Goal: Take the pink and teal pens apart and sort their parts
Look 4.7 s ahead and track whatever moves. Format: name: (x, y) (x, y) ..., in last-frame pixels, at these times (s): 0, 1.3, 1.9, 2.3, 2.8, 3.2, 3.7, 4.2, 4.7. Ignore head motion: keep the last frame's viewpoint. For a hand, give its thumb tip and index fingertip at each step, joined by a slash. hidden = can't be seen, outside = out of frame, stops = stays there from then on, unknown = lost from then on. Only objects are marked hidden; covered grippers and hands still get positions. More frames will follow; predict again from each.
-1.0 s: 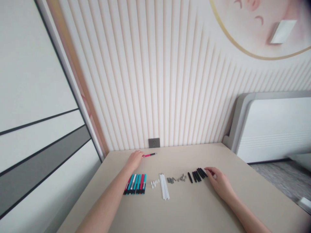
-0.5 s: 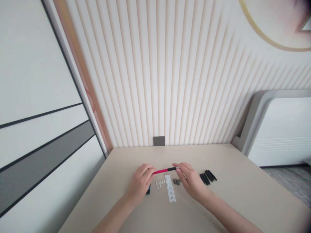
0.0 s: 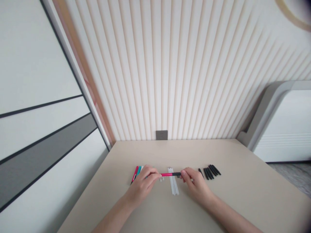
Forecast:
pink pen barrel with black clip: (165, 175) (162, 168) (165, 169) (164, 168) (163, 169) (163, 168) (165, 170) (164, 172) (160, 168)
black pen grip section: (176, 174) (175, 170) (179, 168) (177, 167) (176, 168) (177, 168) (179, 172) (181, 175) (186, 176)
left hand: (157, 178)/(161, 177) (156, 169)/(157, 168) (159, 173)/(160, 170) (158, 171)/(159, 169) (157, 172)/(158, 169) (156, 170)/(156, 167) (158, 172)/(159, 169) (159, 173)/(160, 171) (155, 167)/(155, 168)
right hand: (182, 171)/(182, 181) (186, 170)/(180, 170) (187, 166)/(182, 167) (184, 169)/(182, 168) (184, 170)/(182, 168) (183, 170)/(180, 168) (180, 175)/(176, 173) (179, 177)/(177, 175) (180, 175)/(177, 177)

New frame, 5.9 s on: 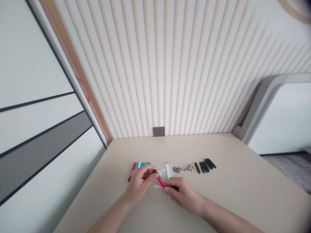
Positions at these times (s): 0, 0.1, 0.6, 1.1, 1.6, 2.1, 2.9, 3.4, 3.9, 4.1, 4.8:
pink pen barrel with black clip: (159, 180) (159, 179) (154, 162) (124, 171) (128, 174) (130, 175) (123, 175) (126, 172) (127, 172) (129, 171) (131, 171)
black pen grip section: (174, 188) (175, 186) (178, 182) (177, 184) (177, 185) stops
white ink refill: (159, 187) (160, 185) (164, 181) (163, 183) (163, 184) (163, 186) stops
left hand: (157, 173)/(157, 172) (156, 172)/(157, 171) (145, 164)/(145, 164) (121, 176)/(122, 174) (127, 180)/(129, 175) (130, 184)/(132, 174) (125, 181)/(127, 177) (123, 179)/(127, 176) (125, 176)/(129, 175) (127, 177)/(130, 175) (130, 177)/(132, 172)
right hand: (166, 189)/(166, 197) (166, 188)/(166, 196) (168, 180)/(168, 187) (169, 183)/(168, 188) (169, 184)/(168, 190) stops

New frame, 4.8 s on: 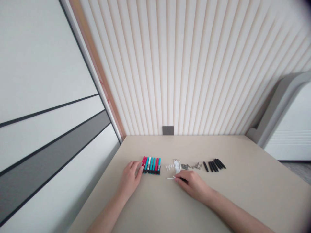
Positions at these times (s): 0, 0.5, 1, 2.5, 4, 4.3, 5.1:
black pen grip section: (183, 179) (182, 177) (187, 174) (187, 173) hidden hidden hidden
white ink refill: (172, 179) (174, 174) (175, 171) (175, 170) (172, 166) (175, 169) (181, 164)
left hand: (142, 167)/(143, 164) (174, 176)/(177, 175) (164, 169)/(167, 170) (165, 171)/(168, 168) (165, 171)/(166, 174) (169, 174)/(169, 179) (185, 177)/(183, 180)
right hand: (177, 179)/(174, 182) (177, 177)/(175, 180) (181, 173)/(177, 175) (181, 172)/(178, 173) (192, 161)/(190, 164) (189, 164)/(187, 167) (187, 168)/(186, 171)

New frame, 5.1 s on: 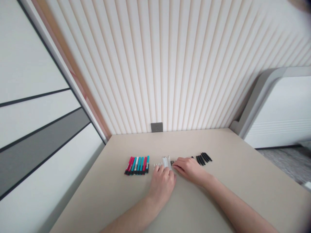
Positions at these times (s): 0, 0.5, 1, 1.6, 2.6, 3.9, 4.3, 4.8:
black pen grip section: hidden hidden hidden hidden (176, 168) (184, 161) (182, 162) hidden
left hand: (173, 176)/(171, 178) (169, 178)/(172, 175) (169, 179)/(172, 179) (169, 179)/(170, 182) (167, 171)/(171, 170) (171, 180)/(176, 174) (171, 179)/(173, 178) (171, 180)/(173, 179)
right hand: (175, 166)/(174, 169) (174, 171)/(174, 173) (174, 172)/(175, 176) (173, 173)/(175, 175) (173, 171)/(167, 159) (179, 159)/(178, 160) (179, 161)/(178, 163) (180, 162)/(178, 164)

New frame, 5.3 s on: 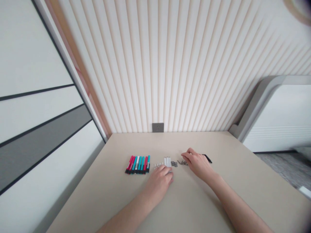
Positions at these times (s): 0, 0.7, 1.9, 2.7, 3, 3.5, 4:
black pen grip section: hidden (186, 155) (182, 157) (183, 155) (183, 157) (183, 158) (187, 163)
right hand: (185, 156)/(182, 157) (184, 153)/(179, 153) (179, 156)/(174, 156) (181, 155)/(177, 156) (180, 156)/(176, 156) (179, 157)/(175, 157) (183, 165)/(179, 166)

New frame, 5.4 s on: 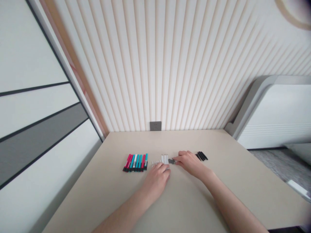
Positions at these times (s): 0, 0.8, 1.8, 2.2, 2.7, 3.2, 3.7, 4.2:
black pen grip section: hidden hidden (168, 164) (170, 166) (169, 164) (171, 163) (192, 144) (209, 150)
left hand: (169, 175)/(172, 175) (169, 175)/(172, 171) (164, 162)/(167, 162) (167, 164)/(167, 167) (166, 163)/(168, 163) (166, 162)/(165, 167) (169, 169)/(167, 174) (169, 172)/(173, 172)
right hand: (177, 162)/(175, 162) (173, 160)/(166, 158) (170, 163)/(170, 175) (167, 169)/(171, 170) (168, 165)/(166, 167) (169, 165)/(168, 165) (191, 147)/(189, 146) (209, 151)/(207, 152)

